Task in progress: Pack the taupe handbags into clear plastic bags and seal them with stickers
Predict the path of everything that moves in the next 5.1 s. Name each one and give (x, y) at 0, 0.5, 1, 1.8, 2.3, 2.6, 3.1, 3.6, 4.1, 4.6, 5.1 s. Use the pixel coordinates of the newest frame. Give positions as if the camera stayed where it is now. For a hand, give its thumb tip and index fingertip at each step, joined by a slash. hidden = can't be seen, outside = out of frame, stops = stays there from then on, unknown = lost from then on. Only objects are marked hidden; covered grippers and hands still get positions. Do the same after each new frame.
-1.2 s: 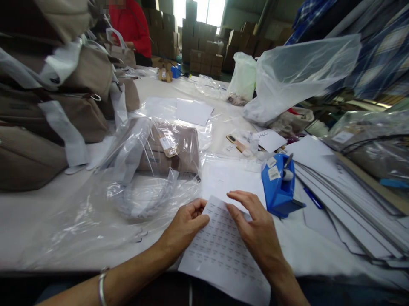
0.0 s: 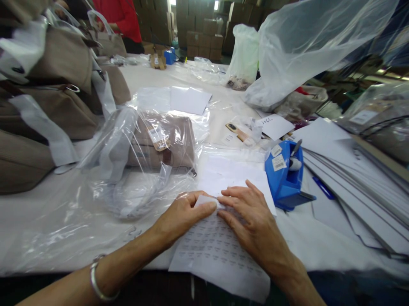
white sheet of printed stickers: (219, 253) (221, 255) (222, 263) (226, 268) (224, 266) (225, 266) (227, 268) (226, 260) (212, 261) stops
small white sticker: hidden hidden hidden hidden hidden (222, 224) (221, 222) (238, 217) (203, 219) (139, 249) (78, 275)
left hand: (217, 204)/(217, 208) (219, 220)/(218, 217) (222, 221)/(219, 226) (221, 228)/(219, 229) (218, 226)/(216, 226) (213, 225)/(212, 223) (216, 226)/(215, 226) (208, 216)/(219, 202) (195, 224)/(195, 228) (121, 252)/(121, 260) (59, 264)/(66, 276)
right hand: (223, 209)/(217, 200) (226, 221)/(221, 219) (222, 223)/(221, 223) (226, 221)/(224, 226) (223, 220)/(223, 228) (225, 218)/(226, 227) (221, 219)/(222, 228) (239, 214)/(239, 221) (201, 216)/(208, 229) (130, 246)/(155, 254) (58, 270)/(106, 268)

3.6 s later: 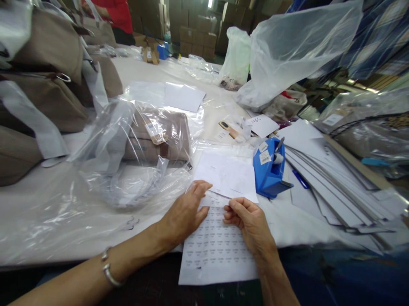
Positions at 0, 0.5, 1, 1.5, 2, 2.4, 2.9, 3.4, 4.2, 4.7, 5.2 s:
white sheet of printed stickers: (219, 241) (206, 241) stops
small white sticker: (229, 203) (200, 202) (147, 223) (96, 243) (68, 227) (73, 216) (75, 207) (88, 194) (103, 111) (106, 109) (110, 112)
left hand: (203, 204)/(212, 191) (193, 205)/(193, 210) (131, 226)/(133, 231) (75, 236)/(82, 246) (58, 229)/(68, 222) (66, 212)/(74, 215) (63, 214)/(73, 214) (77, 213)/(99, 202) (141, 175)/(130, 153) (126, 167)/(131, 155) (130, 166)/(131, 156)
right hand: (230, 200)/(230, 207) (199, 198)/(204, 211) (141, 218)/(160, 228) (83, 234)/(119, 239) (44, 224)/(87, 215) (55, 204)/(89, 211) (59, 199)/(85, 212) (76, 190)/(99, 203) (99, 109)/(113, 113) (107, 110)/(113, 114) (114, 113)/(117, 115)

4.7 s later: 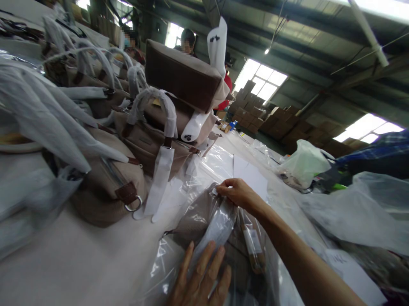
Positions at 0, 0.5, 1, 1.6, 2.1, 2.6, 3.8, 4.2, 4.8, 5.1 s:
taupe handbag in clear plastic bag: (220, 238) (220, 238) (220, 238) (221, 250) (238, 252) (220, 236) (232, 268) (229, 264) (228, 251) (226, 246)
left hand: (218, 284)/(229, 271) (220, 284)/(228, 270) outside/(222, 280) outside/(171, 256) outside/(215, 299) (262, 305)/outside outside outside outside outside
right hand: (217, 189)/(220, 196) (216, 190)/(218, 194) (211, 192)/(219, 185) (225, 234)/(229, 207) (237, 271)/(246, 235) outside unknown

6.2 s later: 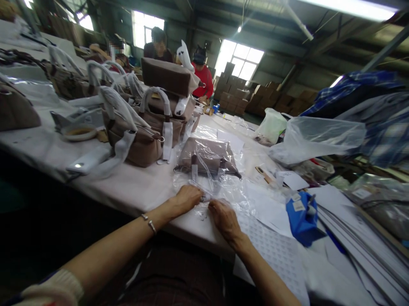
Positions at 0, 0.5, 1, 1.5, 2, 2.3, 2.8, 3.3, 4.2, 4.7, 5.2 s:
left hand: (199, 198)/(200, 200) (200, 187)/(202, 186) (204, 189)/(204, 189) (202, 195)/(201, 195) (199, 195)/(202, 193) (184, 202)/(184, 186) (160, 187)/(154, 184) (166, 184)/(160, 193) (159, 175)/(153, 177) (160, 173)/(158, 181) (157, 171)/(157, 178)
right hand: (213, 207)/(210, 207) (205, 211)/(204, 207) (204, 203)/(202, 207) (182, 215)/(180, 218) (186, 150)/(184, 144) (183, 181)/(181, 170) (181, 190)/(180, 176) (183, 184)/(181, 176) (185, 183)/(185, 169) (184, 193)/(182, 178) (180, 198)/(178, 183)

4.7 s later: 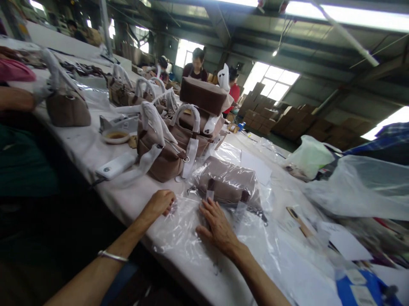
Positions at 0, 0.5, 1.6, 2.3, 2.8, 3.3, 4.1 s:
left hand: (177, 193)/(173, 202) (175, 192)/(174, 200) (224, 189)/(220, 198) (218, 187)/(215, 186) (217, 187)/(215, 186) (215, 188)/(216, 187) (220, 183)/(218, 184)
right hand: (199, 225)/(199, 205) (194, 233)/(194, 211) (209, 215)/(206, 204) (219, 197)/(228, 192) (224, 188)/(228, 184) (226, 184)/(228, 189) (303, 216)/(302, 217)

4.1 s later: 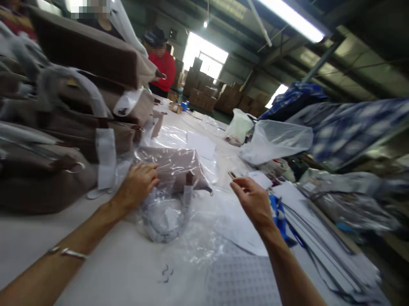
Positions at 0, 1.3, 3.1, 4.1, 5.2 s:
taupe handbag in clear plastic bag: (171, 176) (172, 180) (173, 175) (171, 191) (167, 180)
left hand: (158, 179)/(158, 181) (158, 182)/(159, 183) (154, 177)/(159, 173) (160, 238)/(163, 244) (160, 183)/(159, 184)

